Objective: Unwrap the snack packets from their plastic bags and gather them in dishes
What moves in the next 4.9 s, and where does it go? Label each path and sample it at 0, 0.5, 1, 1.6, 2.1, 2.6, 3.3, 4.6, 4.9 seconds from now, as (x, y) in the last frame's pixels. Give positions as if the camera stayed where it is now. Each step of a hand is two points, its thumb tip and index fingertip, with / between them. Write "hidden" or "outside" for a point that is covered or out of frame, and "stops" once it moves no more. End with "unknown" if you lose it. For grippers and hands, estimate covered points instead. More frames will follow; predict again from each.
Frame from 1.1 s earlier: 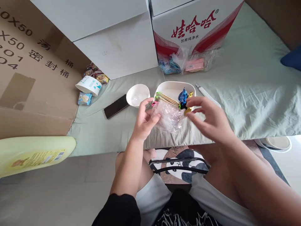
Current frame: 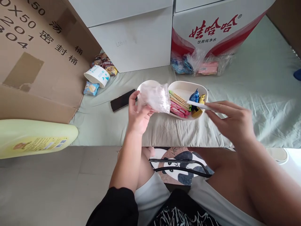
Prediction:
clear plastic wrap: (154, 98) (155, 106) (188, 116) (164, 106) (156, 112) (152, 109) (148, 110) (152, 121) (114, 111)
pink pastry snack packet: (153, 99) (155, 106) (187, 115) (180, 108) (174, 108) (173, 108) (170, 106) (192, 114) (211, 93)
silver utility knife: (207, 107) (227, 106) stops
left hand: (152, 106)/(140, 93) (137, 107)/(147, 96) (186, 133)/(177, 107) (169, 111)/(171, 102) (165, 108)/(166, 104) (164, 107)/(162, 102) (163, 107)/(161, 101) (147, 101)/(143, 108) (124, 100)/(122, 107)
right hand: (208, 109)/(204, 105) (223, 108)/(232, 105) (183, 123)/(194, 111) (186, 117)/(190, 108) (195, 110)/(198, 109) (197, 111)/(200, 105) (189, 125)/(182, 127) (190, 116)/(184, 111) (204, 96)/(204, 95)

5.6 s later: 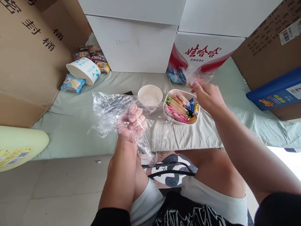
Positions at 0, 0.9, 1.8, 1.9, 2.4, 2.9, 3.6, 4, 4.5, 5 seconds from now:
clear plastic wrap: (121, 118) (184, 120) (177, 122) (178, 126) (182, 131) (203, 141) (183, 136) (179, 125) (179, 130) (177, 127)
left hand: (136, 111)/(129, 117) (176, 137)/(171, 106) (151, 108)/(145, 108) (151, 107)/(146, 108) (145, 114)/(144, 115) (153, 118)/(148, 109) (170, 120)/(176, 116) (171, 122)/(171, 119) (168, 113)/(165, 124) (170, 120)/(161, 122)
right hand: (188, 84)/(187, 94) (204, 111)/(200, 118) (208, 112)/(208, 110) (208, 110)/(206, 109) (226, 113)/(225, 117) (255, 119)/(217, 120) (183, 127)/(184, 128) (189, 121)/(188, 123) (192, 120)/(192, 122) (187, 124)/(194, 109)

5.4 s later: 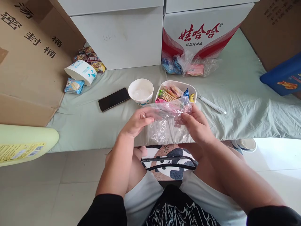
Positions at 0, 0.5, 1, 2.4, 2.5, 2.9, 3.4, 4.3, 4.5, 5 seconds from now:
clear plastic wrap: (166, 118) (165, 118) (166, 115) (153, 120) (154, 119) (158, 120) (157, 118) (154, 121) stops
left hand: (156, 118)/(157, 113) (152, 115)/(152, 113) (154, 118)/(147, 112) (118, 107)/(114, 92) (117, 107)/(113, 91) (117, 108)/(113, 94) (106, 102)/(101, 87) (117, 110)/(115, 97) stops
right hand: (180, 112)/(182, 113) (177, 112)/(179, 114) (173, 118)/(180, 109) (160, 121)/(165, 124) (161, 121)/(166, 123) (162, 121)/(167, 124) (162, 120)/(167, 124) (161, 122)/(165, 125) stops

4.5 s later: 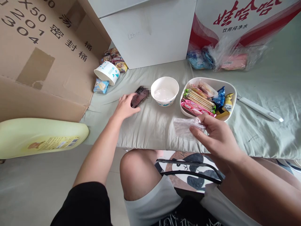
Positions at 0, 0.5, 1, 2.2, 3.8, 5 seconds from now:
clear plastic wrap: (186, 127) (186, 127) (188, 126) hidden (165, 92) (165, 92)
silver utility knife: (260, 109) (260, 109) (260, 109) hidden hidden (288, 121)
blue snack packets: (101, 86) (101, 86) (101, 86) (101, 86) (229, 148) (181, 120)
clear plastic wrap: (101, 86) (101, 86) (101, 86) (101, 86) (237, 150) (184, 121)
left hand: (138, 109)/(136, 94) (138, 109)/(137, 94) (140, 97)/(136, 89) (124, 111)/(129, 121) (180, 130)/(179, 131) (183, 130)/(178, 105)
right hand: (190, 126)/(195, 130) (190, 127)/(196, 131) (190, 126)/(197, 130) (163, 101)/(166, 101) (276, 170)/(228, 138) (283, 127)/(278, 122)

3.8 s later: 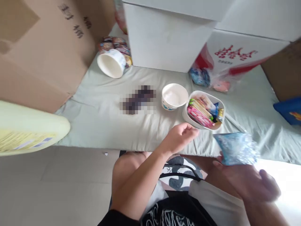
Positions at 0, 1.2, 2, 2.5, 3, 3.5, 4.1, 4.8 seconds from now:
silver utility knife: hidden (251, 132) (214, 142) (232, 145) (245, 135) stops
blue snack packets: (235, 148) (193, 124) (197, 129) (195, 127) (180, 125) (188, 133) (192, 132) (194, 135)
clear plastic wrap: (241, 149) (195, 125) (195, 133) (194, 129) (180, 126) (186, 133) (191, 132) (189, 137)
left hand: (199, 132)/(193, 134) (198, 132)/(187, 111) (197, 127)/(192, 122) (194, 121)/(188, 120) (181, 124)/(175, 112) (183, 131)/(179, 125) (171, 128)/(168, 127) (184, 125)/(180, 130)
right hand: (264, 163)/(226, 142) (251, 136)/(247, 132) (214, 142)/(208, 140) (234, 146)/(229, 144) (248, 138)/(245, 135) (188, 140)/(186, 128) (213, 141)/(219, 145) (200, 154)/(196, 148)

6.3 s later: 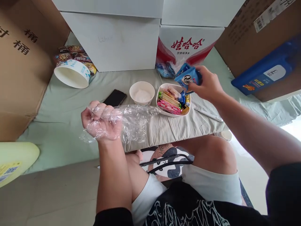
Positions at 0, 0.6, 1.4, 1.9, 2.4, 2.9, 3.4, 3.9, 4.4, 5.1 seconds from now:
blue snack packets: (187, 77) (183, 76) (174, 82) (169, 85) (174, 88) stops
clear plastic wrap: (121, 124) (102, 111) (102, 111) (101, 110) (123, 121) (201, 155) (180, 119) (179, 124) (179, 124) (181, 124)
left hand: (87, 108)/(93, 115) (85, 106)/(90, 115) (82, 105)/(89, 115) (83, 107)/(89, 116) (105, 114)/(113, 126) unknown
right hand: (189, 86)/(190, 73) (185, 75)/(184, 72) unknown

